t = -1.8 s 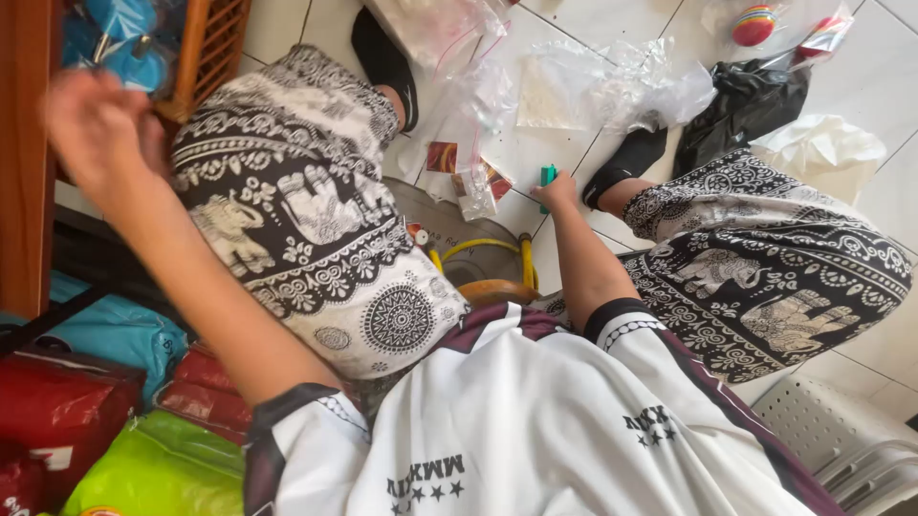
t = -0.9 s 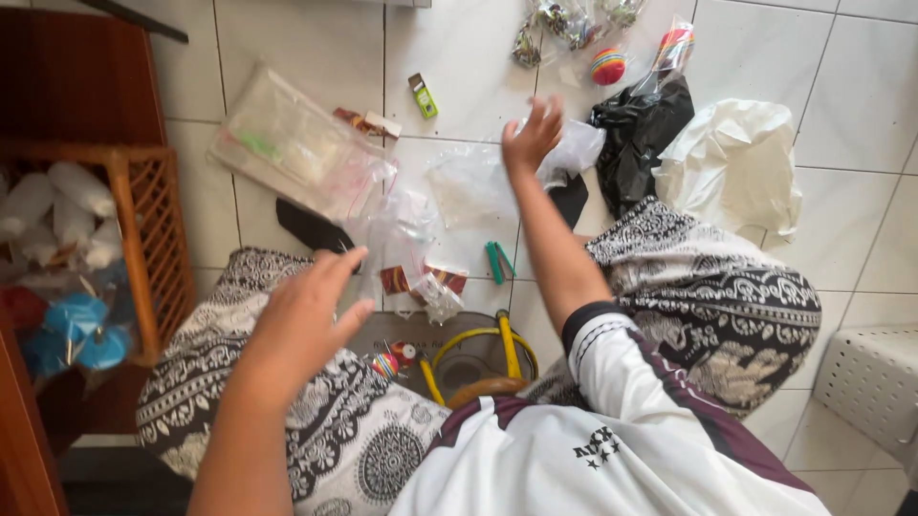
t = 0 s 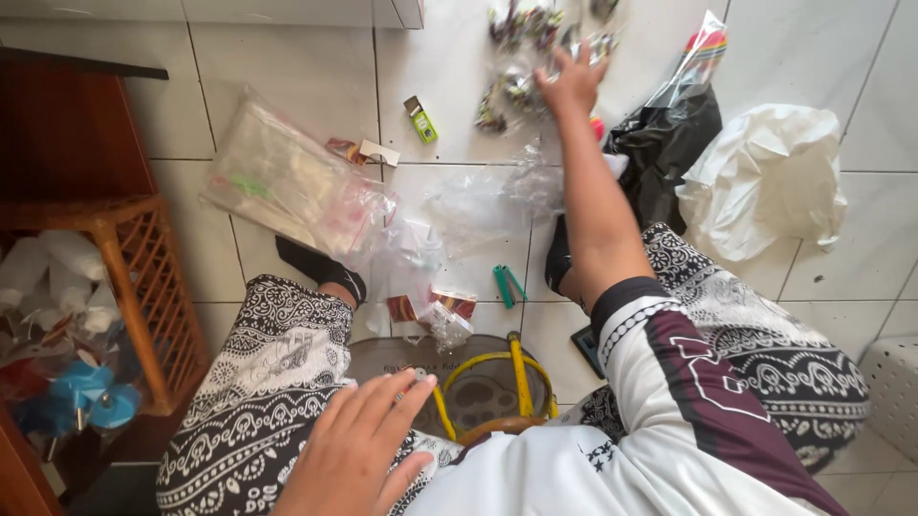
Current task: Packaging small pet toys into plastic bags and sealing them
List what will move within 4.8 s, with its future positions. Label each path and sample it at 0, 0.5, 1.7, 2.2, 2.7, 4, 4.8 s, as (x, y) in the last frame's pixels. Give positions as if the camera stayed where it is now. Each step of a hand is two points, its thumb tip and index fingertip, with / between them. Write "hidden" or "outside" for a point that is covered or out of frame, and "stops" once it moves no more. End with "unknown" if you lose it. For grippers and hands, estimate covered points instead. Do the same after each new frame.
bagged braided rope toy: (528, 83) (500, 155) (391, 481) (366, 509) (365, 450) hidden (302, 395)
bagged braided rope toy: (600, 22) (515, 98) stops
left hand: (426, 459)/(424, 380) (411, 444)/(407, 376) (348, 490)/(334, 486) outside outside (387, 422)/(411, 433) (462, 455)/(366, 479)
right hand: (538, 70)/(556, 50) (523, 145)/(518, 133) (411, 424)/(404, 414) (395, 445)/(401, 438) (357, 436)/(368, 436) (438, 405)/(421, 391) (374, 453)/(370, 337)

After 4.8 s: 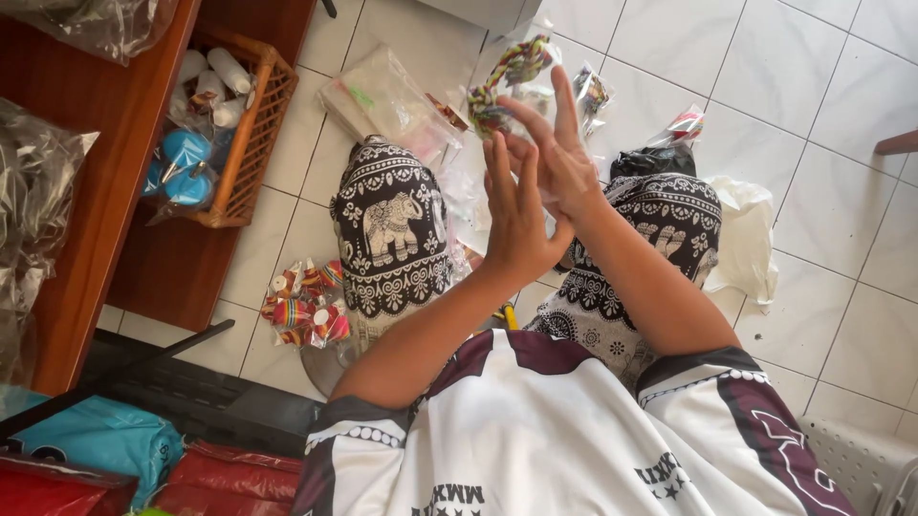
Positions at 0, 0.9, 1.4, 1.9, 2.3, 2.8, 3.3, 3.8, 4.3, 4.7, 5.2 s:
bagged braided rope toy: (511, 79) (533, 79) (494, 190) (500, 157) (523, 170) (526, 180) (540, 202) (563, 214) (548, 201) (552, 193) (545, 195)
left hand: (563, 211)/(530, 150) (557, 244)/(563, 196) (497, 189)/(486, 165) (502, 161)/(472, 146) (485, 134)/(488, 157) (482, 142)/(488, 149) (497, 158)/(511, 149) (498, 176)/(509, 175) (517, 188)/(513, 153) (517, 183)/(509, 173) (522, 190)/(516, 184)
right hand: (542, 134)/(561, 68) (571, 118)/(558, 97) (588, 189)/(537, 177) (558, 144)/(541, 136) (591, 122)/(548, 136) (576, 127)/(549, 142) (592, 146)/(571, 133) (623, 161)/(603, 159) (581, 175)/(599, 159) (577, 164)/(591, 154) (579, 178)/(587, 167)

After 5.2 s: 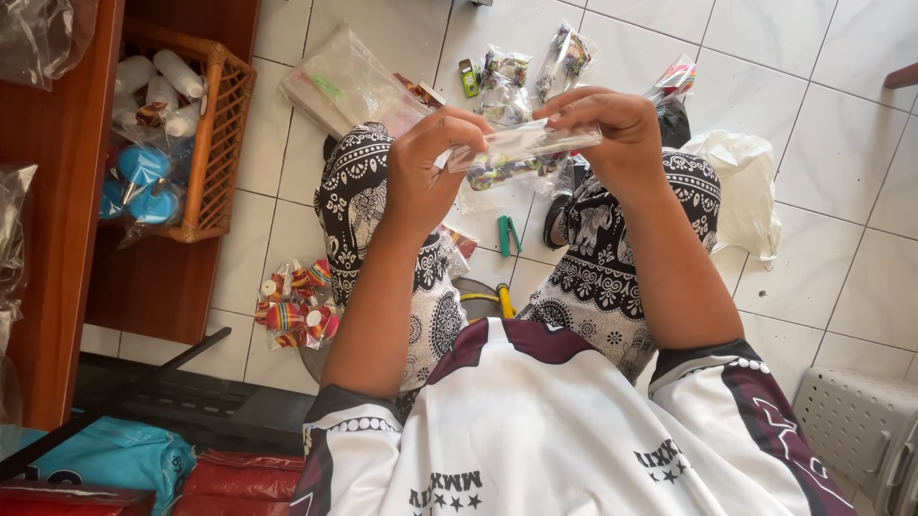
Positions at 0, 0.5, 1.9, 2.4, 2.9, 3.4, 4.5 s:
bagged braided rope toy: (516, 161) (517, 166) (508, 156) (486, 126) (441, 86) (438, 69) (469, 73)
red header card: hidden hidden hidden hidden hidden (483, 196) outside
left hand: (491, 155)/(484, 149) (494, 150)/(498, 140) (484, 129)/(478, 119) (454, 109)/(448, 104) (411, 77)/(394, 72) (408, 71)/(392, 65) (440, 68)/(435, 57)
right hand: (551, 139)/(559, 126) (568, 126)/(551, 127) (549, 121)/(547, 98) (550, 113)/(545, 103) (495, 208)/(496, 202) (488, 197)/(484, 193) (537, 17)/outside

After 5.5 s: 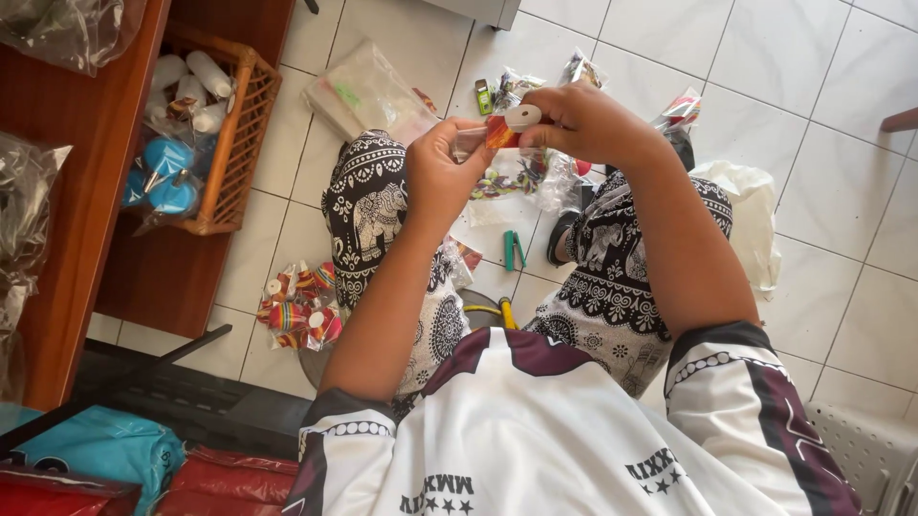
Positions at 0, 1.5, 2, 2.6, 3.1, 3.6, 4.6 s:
green stapler: (512, 249) (512, 249) (512, 249) (518, 236) (580, 65) (572, 85) (561, 83)
bagged braided rope toy: (505, 169) (502, 162) (474, 158) (459, 149) (484, 133) (511, 137) (515, 139)
red header card: (511, 125) (502, 130) (462, 139) (441, 134) (482, 126) (519, 125) (530, 125)
left hand: (496, 149)/(486, 131) (491, 149)/(481, 141) (454, 150)/(445, 143) (431, 150)/(420, 145) (459, 141)/(452, 135) (505, 140)/(500, 134) (517, 138)/(513, 133)
right hand: (516, 148)/(525, 126) (520, 149)/(528, 133) (525, 179)/(518, 177) (506, 253)/(515, 245) (610, 57)/(582, 33) (610, 71)/(575, 65) (589, 68)/(560, 70)

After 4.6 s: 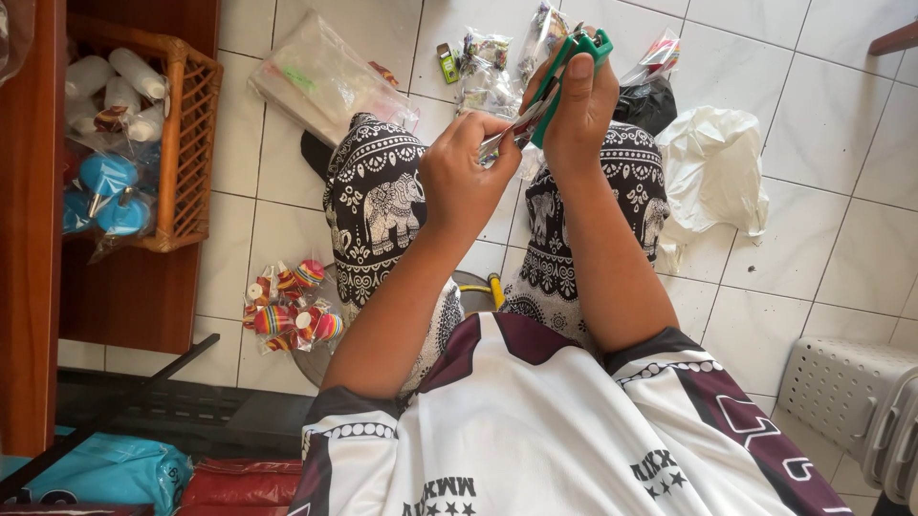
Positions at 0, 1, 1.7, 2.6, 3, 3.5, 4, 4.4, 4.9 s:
green stapler: (559, 83) (545, 104) (525, 92) (635, 99) (515, 118) (514, 195) (514, 233) (499, 223) (506, 168)
bagged braided rope toy: (505, 140) (496, 136) (489, 149) (508, 172) (392, 182) (313, 279) hidden hidden hidden
red header card: (522, 125) (510, 122) (495, 124) (506, 125) (338, 156) (285, 281) hidden hidden hidden
left hand: (507, 139)/(504, 135) (503, 140)/(502, 137) (493, 132)/(485, 132) (452, 121)/(455, 125) (295, 188)/(308, 171) (285, 301)/(290, 297) (310, 177)/(269, 158) (471, 148)/(463, 97) (481, 177)/(477, 130)
right hand: (592, 64)/(555, 59) (574, 69)/(530, 62) (549, 60)/(508, 80) (705, 42)/(638, 36) (565, 16)/(559, 24) (495, 110)/(494, 115) (513, 213)/(529, 214) (489, 238)/(518, 230) (494, 204)/(515, 196)

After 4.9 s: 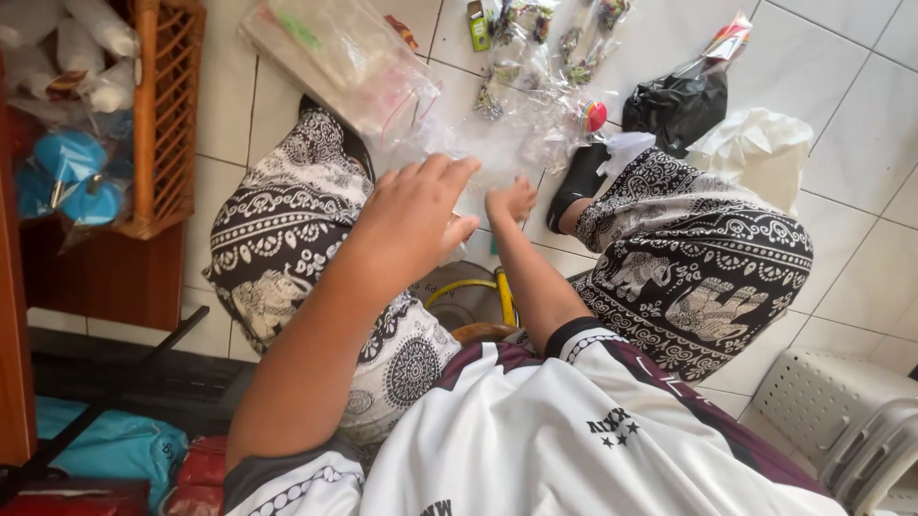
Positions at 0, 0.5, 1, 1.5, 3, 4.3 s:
bagged rainbow ball: (595, 116) (595, 116) (595, 116) (591, 86) (505, 389) (480, 436)
crumpled clear plastic bag: (545, 129) (515, 120) (531, 128) (520, 133) stops
left hand: (472, 222)/(472, 160) (448, 198)/(447, 138) (460, 197)/(458, 140) (454, 189)/(456, 128) (440, 204)/(482, 178) (435, 260)/(458, 207)
right hand: (492, 187)/(516, 179) (519, 139)/(534, 113) (495, 155)/(498, 161) (573, 88)/(621, 72) (570, 185)/(552, 189) (538, 208)/(548, 201)

